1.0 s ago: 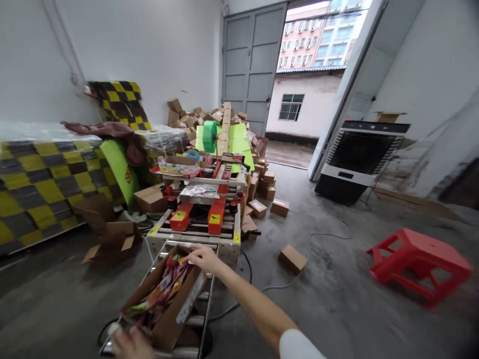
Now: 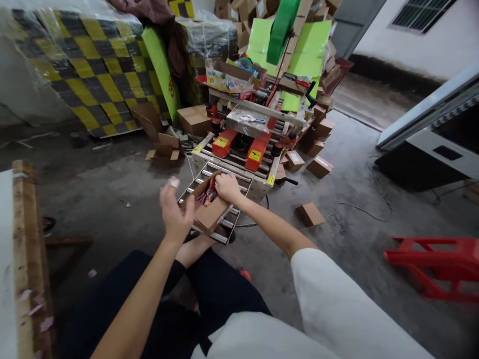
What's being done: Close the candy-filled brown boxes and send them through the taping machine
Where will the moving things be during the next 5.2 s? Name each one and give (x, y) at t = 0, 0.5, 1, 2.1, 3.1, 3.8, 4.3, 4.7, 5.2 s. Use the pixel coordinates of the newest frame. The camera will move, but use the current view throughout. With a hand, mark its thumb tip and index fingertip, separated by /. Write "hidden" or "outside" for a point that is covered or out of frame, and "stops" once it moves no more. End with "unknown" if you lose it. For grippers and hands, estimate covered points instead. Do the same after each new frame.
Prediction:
brown cardboard candy box: (207, 203) (219, 207) (222, 208) (237, 150) hidden hidden hidden hidden hidden
brown cardboard candy box: hidden hidden hidden hidden hidden (85, 300) (215, 211) stops
left hand: (197, 197)/(187, 182) (217, 223)/(220, 211) (213, 211)/(220, 206) (125, 279)/(128, 274) unknown
right hand: (215, 183)/(217, 183) (230, 178)/(229, 168) (229, 204)/(235, 188) (201, 192)/(200, 179) (184, 283)/(177, 269) unknown

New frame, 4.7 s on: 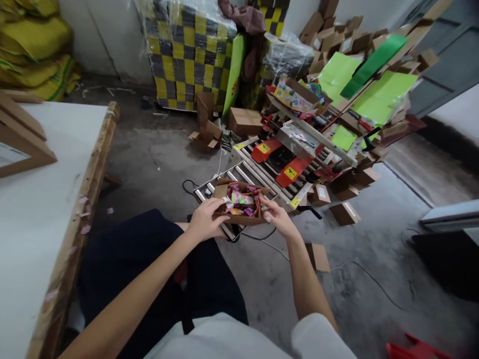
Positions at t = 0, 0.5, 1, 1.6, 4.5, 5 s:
left hand: (227, 212)/(225, 201) (231, 203)/(227, 197) (231, 202)/(219, 176) (231, 201)/(222, 180) (209, 233)/(211, 228) (209, 233)/(212, 228)
right hand: (263, 211)/(259, 197) (247, 208)/(247, 201) (234, 207)/(233, 196) (248, 192)/(247, 187) unknown

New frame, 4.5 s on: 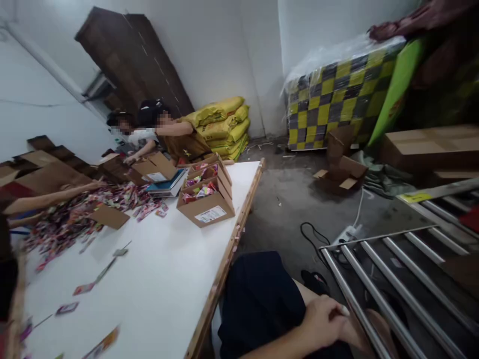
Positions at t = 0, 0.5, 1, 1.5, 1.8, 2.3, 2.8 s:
left hand: (343, 323)/(348, 317) (345, 324)/(350, 317) (349, 326)/(353, 318) (350, 327)/(354, 319) (350, 328)/(355, 320) (350, 328)/(355, 320) (241, 235)/(238, 227)

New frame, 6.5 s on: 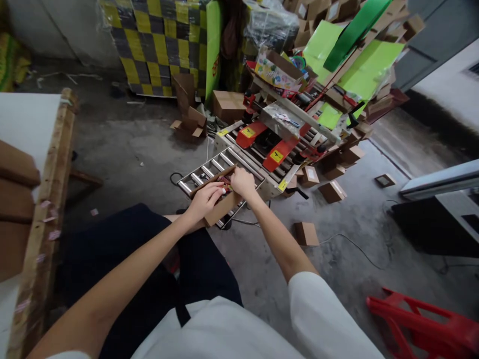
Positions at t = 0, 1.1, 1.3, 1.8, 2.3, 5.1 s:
brown cardboard candy box: (219, 197) (215, 202) (217, 201) (246, 155) (253, 146) hidden
brown cardboard candy box: (13, 249) (13, 249) (13, 249) (13, 249) outside (230, 191)
left hand: (221, 190)/(225, 193) (216, 193)/(218, 185) (219, 191)/(222, 181) (182, 210)/(184, 210) outside (215, 191)/(202, 175)
right hand: (233, 173)/(235, 173) (223, 191)/(228, 174) (213, 207)/(223, 183) (238, 164)/(249, 147) (199, 210)/(202, 197) (237, 188)/(241, 181)

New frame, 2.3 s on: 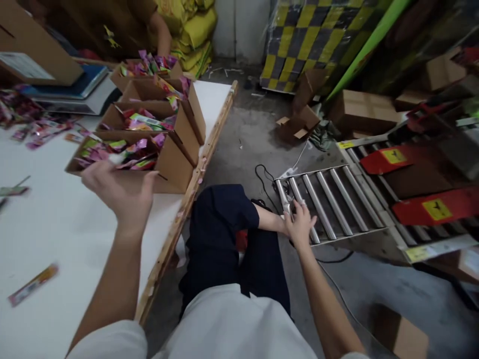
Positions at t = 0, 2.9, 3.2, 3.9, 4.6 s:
brown cardboard candy box: (131, 163) (328, 213) (326, 211) (335, 216) (341, 203)
left hand: (162, 176)/(135, 163) (324, 208)/(318, 185) unknown
right hand: (287, 213)/(294, 202) (352, 219)/(360, 213) (347, 215)/(361, 206) (356, 210)/(362, 208) (318, 219)/(335, 200)

